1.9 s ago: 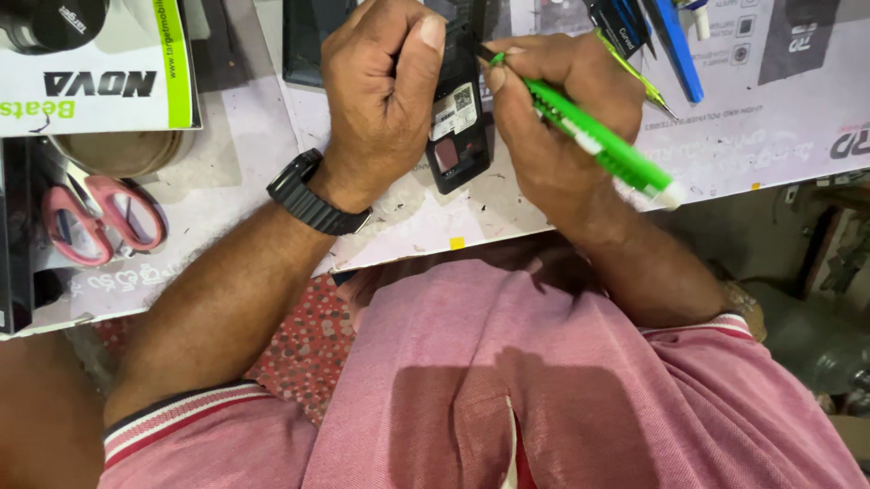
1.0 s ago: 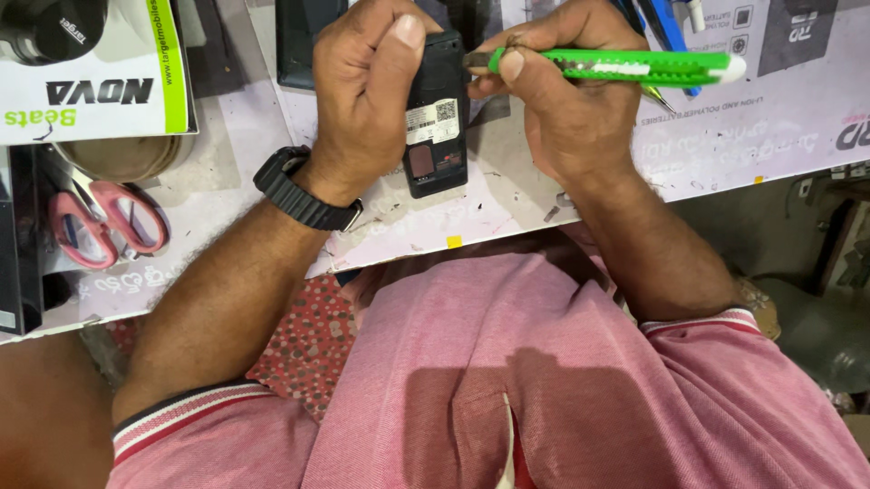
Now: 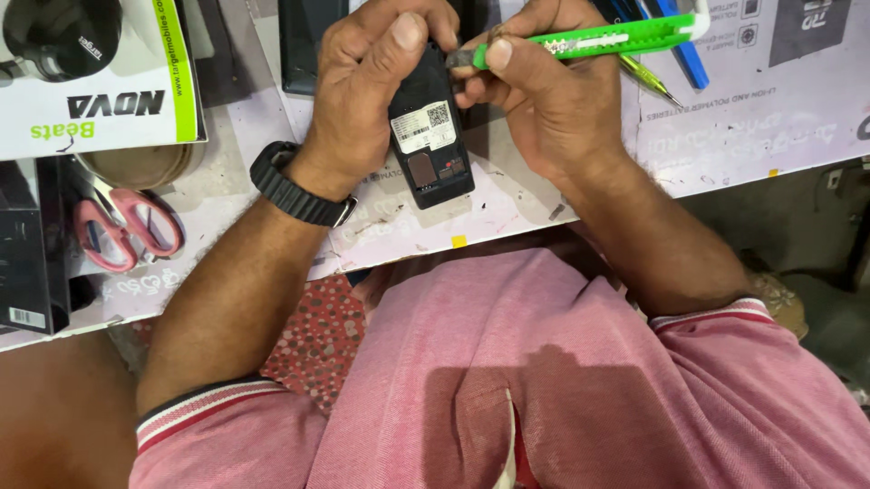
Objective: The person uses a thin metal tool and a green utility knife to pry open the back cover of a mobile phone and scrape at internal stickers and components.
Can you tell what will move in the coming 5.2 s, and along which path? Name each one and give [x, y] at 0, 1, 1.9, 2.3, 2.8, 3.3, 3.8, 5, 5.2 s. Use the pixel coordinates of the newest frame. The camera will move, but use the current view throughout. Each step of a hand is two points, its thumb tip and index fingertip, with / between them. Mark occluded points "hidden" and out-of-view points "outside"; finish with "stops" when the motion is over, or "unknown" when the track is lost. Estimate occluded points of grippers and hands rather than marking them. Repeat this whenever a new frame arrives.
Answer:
green utility knife: [582, 42] [558, 139] [547, 148] [582, 74] [566, 124] [566, 154] [563, 147] [580, 121] [586, 77]
left hand: [412, 25]/[446, 55] [388, 6]/[428, 42] [390, 11]/[429, 56] [374, 9]/[429, 49] [382, 15]/[426, 58] [376, 14]/[423, 49] [372, 15]/[423, 60] [391, 25]/[428, 59] [381, 21]/[431, 44]
right hand: [504, 45]/[512, 43] [473, 90]/[496, 80] [460, 92]/[484, 85] [481, 66]/[487, 61] [468, 85]/[488, 78] [480, 102]/[504, 92] [470, 103]/[493, 97] [477, 94]/[495, 88] [486, 83]/[491, 78]

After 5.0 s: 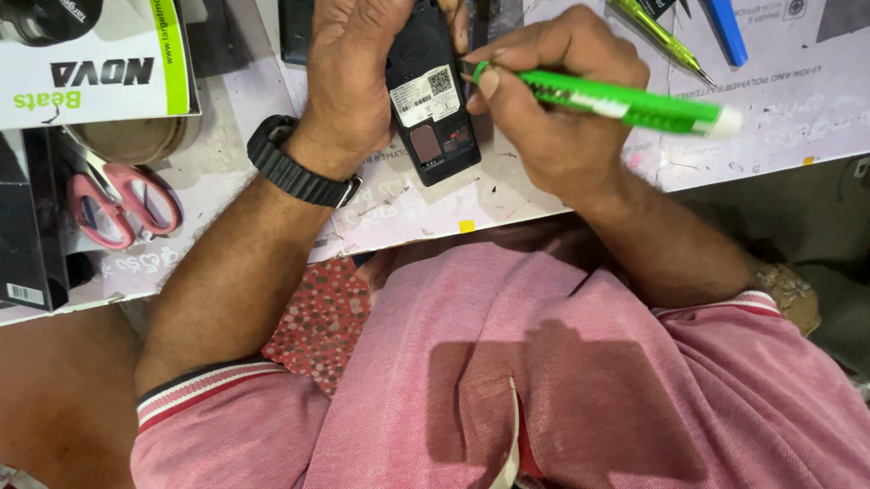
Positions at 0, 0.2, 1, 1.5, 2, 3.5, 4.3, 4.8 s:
black mobile phone: [426, 94] [421, 98] [415, 91] [436, 70] [433, 71] [409, 86] [413, 112] [430, 77]
green utility knife: [602, 98] [611, 49] [623, 70] [565, 134] [551, 138] [622, 77] [471, 78] outside
left hand: outside/[436, 26] outside/[440, 9] outside/[427, 17] outside/[420, 20] [376, 9]/[422, 24] outside/[434, 9] outside/[441, 25] outside/[488, 3]
right hand: [489, 66]/[509, 60] [499, 55]/[505, 49] [517, 46]/[531, 41] [455, 110]/[482, 98] [442, 109]/[468, 97] [496, 87]/[526, 49] [433, 85]/[444, 50] outside

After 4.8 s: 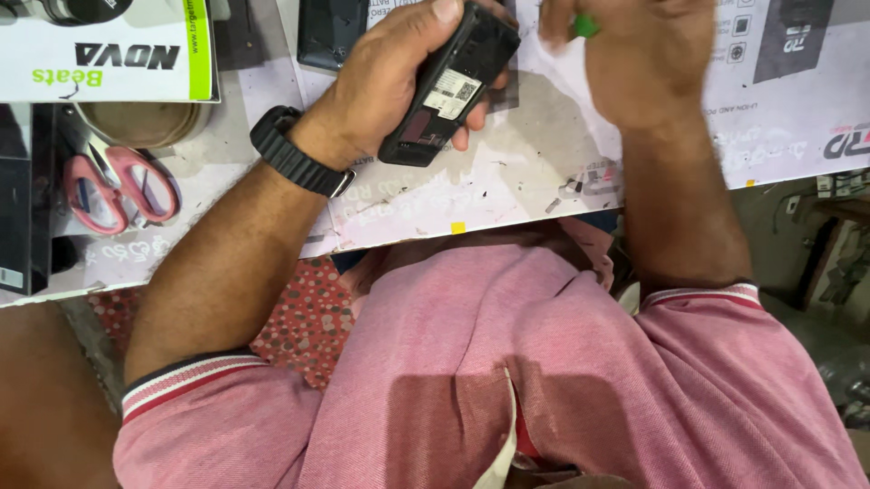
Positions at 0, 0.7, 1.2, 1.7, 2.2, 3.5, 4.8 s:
black mobile phone: [453, 86] [427, 77] [420, 73] [433, 67] [440, 73] [422, 80] [427, 102]
green utility knife: [585, 24] [651, 98] [608, 106] [601, 94] [594, 95] [574, 139] [595, 104]
left hand: outside/[505, 29] outside/[475, 17] outside outside outside outside/[452, 16] outside/[457, 31]
right hand: [571, 6]/[570, 12] [577, 79]/[605, 54] [547, 74]/[583, 59] [543, 62]/[575, 44] [540, 67]/[549, 32] [516, 100]/[526, 78] [534, 92]/[531, 72]

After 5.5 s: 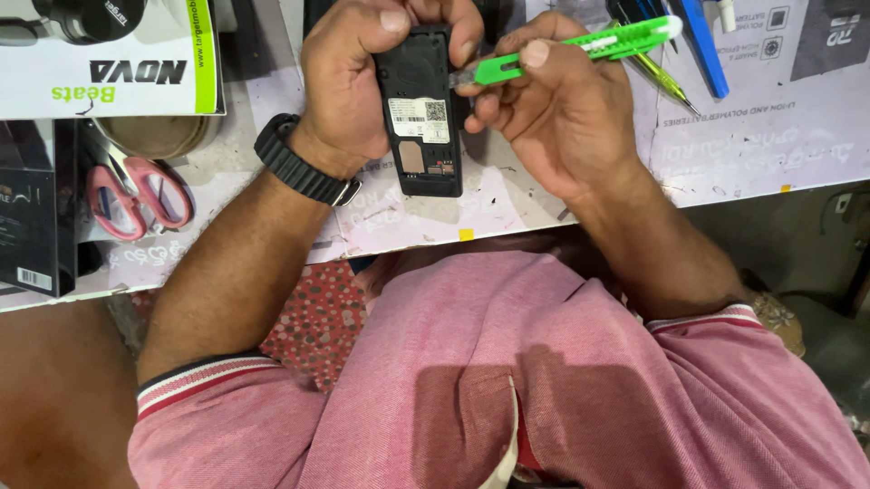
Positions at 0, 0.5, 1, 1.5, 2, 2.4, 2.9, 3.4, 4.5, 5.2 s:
black mobile phone: [420, 113] [421, 110] [421, 104] [419, 103] [405, 96] [402, 96] [391, 101] hidden [416, 103] [400, 120]
green utility knife: [571, 50] [570, 54] [589, 128] [584, 129] [550, 50] [566, 36] hidden hidden [618, 86] hidden
thin flat metal strip: [481, 69] [481, 69] [481, 69] [481, 69] [481, 69] [481, 69] [481, 69] [488, 96] [550, 52] [599, 97]
left hand: [394, 8]/[453, 54] [404, 12]/[451, 64] [399, 9]/[439, 56] [394, 18]/[432, 42] [374, 15]/[416, 31] [370, 12]/[408, 30] outside/[390, 36] unknown
right hand: [537, 48]/[519, 59] [536, 47]/[515, 51] [529, 109]/[533, 87] [514, 110]/[517, 91] [533, 69]/[573, 92] [544, 54]/[573, 36] [509, 84]/[480, 66] [488, 71]/[458, 60] [532, 11]/outside [508, 104]/[525, 88]

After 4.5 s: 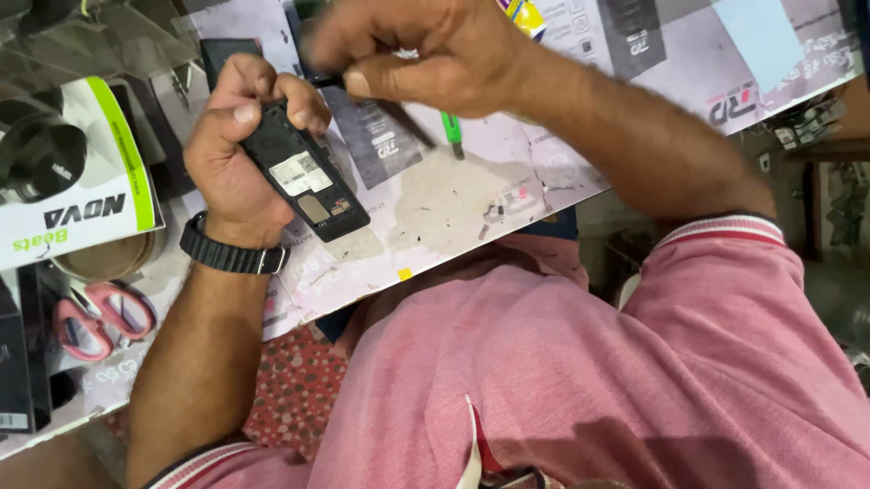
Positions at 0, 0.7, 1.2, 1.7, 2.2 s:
black mobile phone: [300, 171] [295, 188] [303, 185] [311, 178] [314, 182]
thin flat metal strip: [387, 106] [436, 127] [413, 123] [420, 145] [419, 143]
left hand: [246, 104]/[266, 98] [244, 130]/[295, 138] [254, 134]/[297, 138] [268, 126]/[300, 129] [263, 122]/[304, 130]
right hand: [359, 82]/[355, 65] [371, 152]/[378, 136] [353, 148]/[360, 136] [345, 159]/[364, 154] [357, 162]/[370, 151]

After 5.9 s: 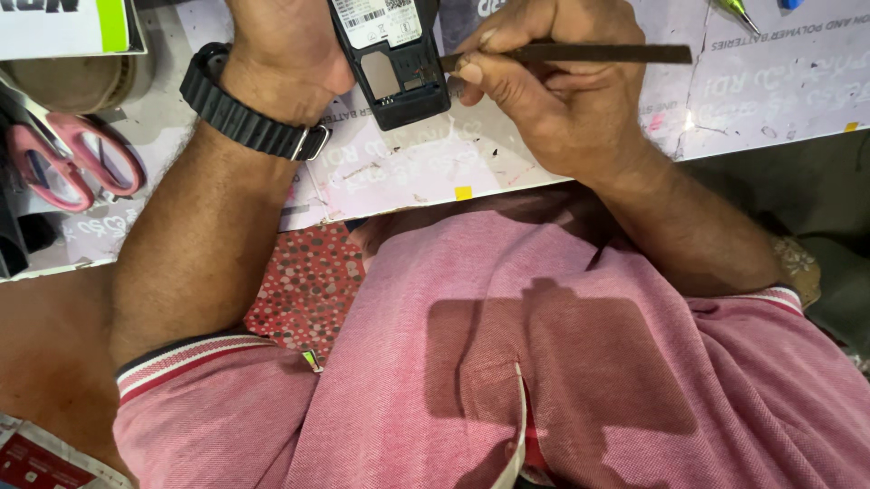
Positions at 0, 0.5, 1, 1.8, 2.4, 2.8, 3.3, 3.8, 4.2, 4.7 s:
black mobile phone: hidden hidden outside outside outside [419, 25] [414, 33] [413, 35] [417, 37] [419, 45]
thin flat metal strip: [567, 54] [596, 19] [590, 7] [584, 16] [647, 18] [620, 64] [577, 80] [578, 82] [586, 89] [594, 88]
right hand: [471, 67]/[498, 47] [486, 33]/[511, 34] [502, 23]/[532, 11] [499, 33]/[525, 17] [551, 21]/[597, 1] outside [488, 41]/[494, 19] [484, 35]/[491, 19] [480, 31]/[490, 20] [488, 25]/[500, 20]

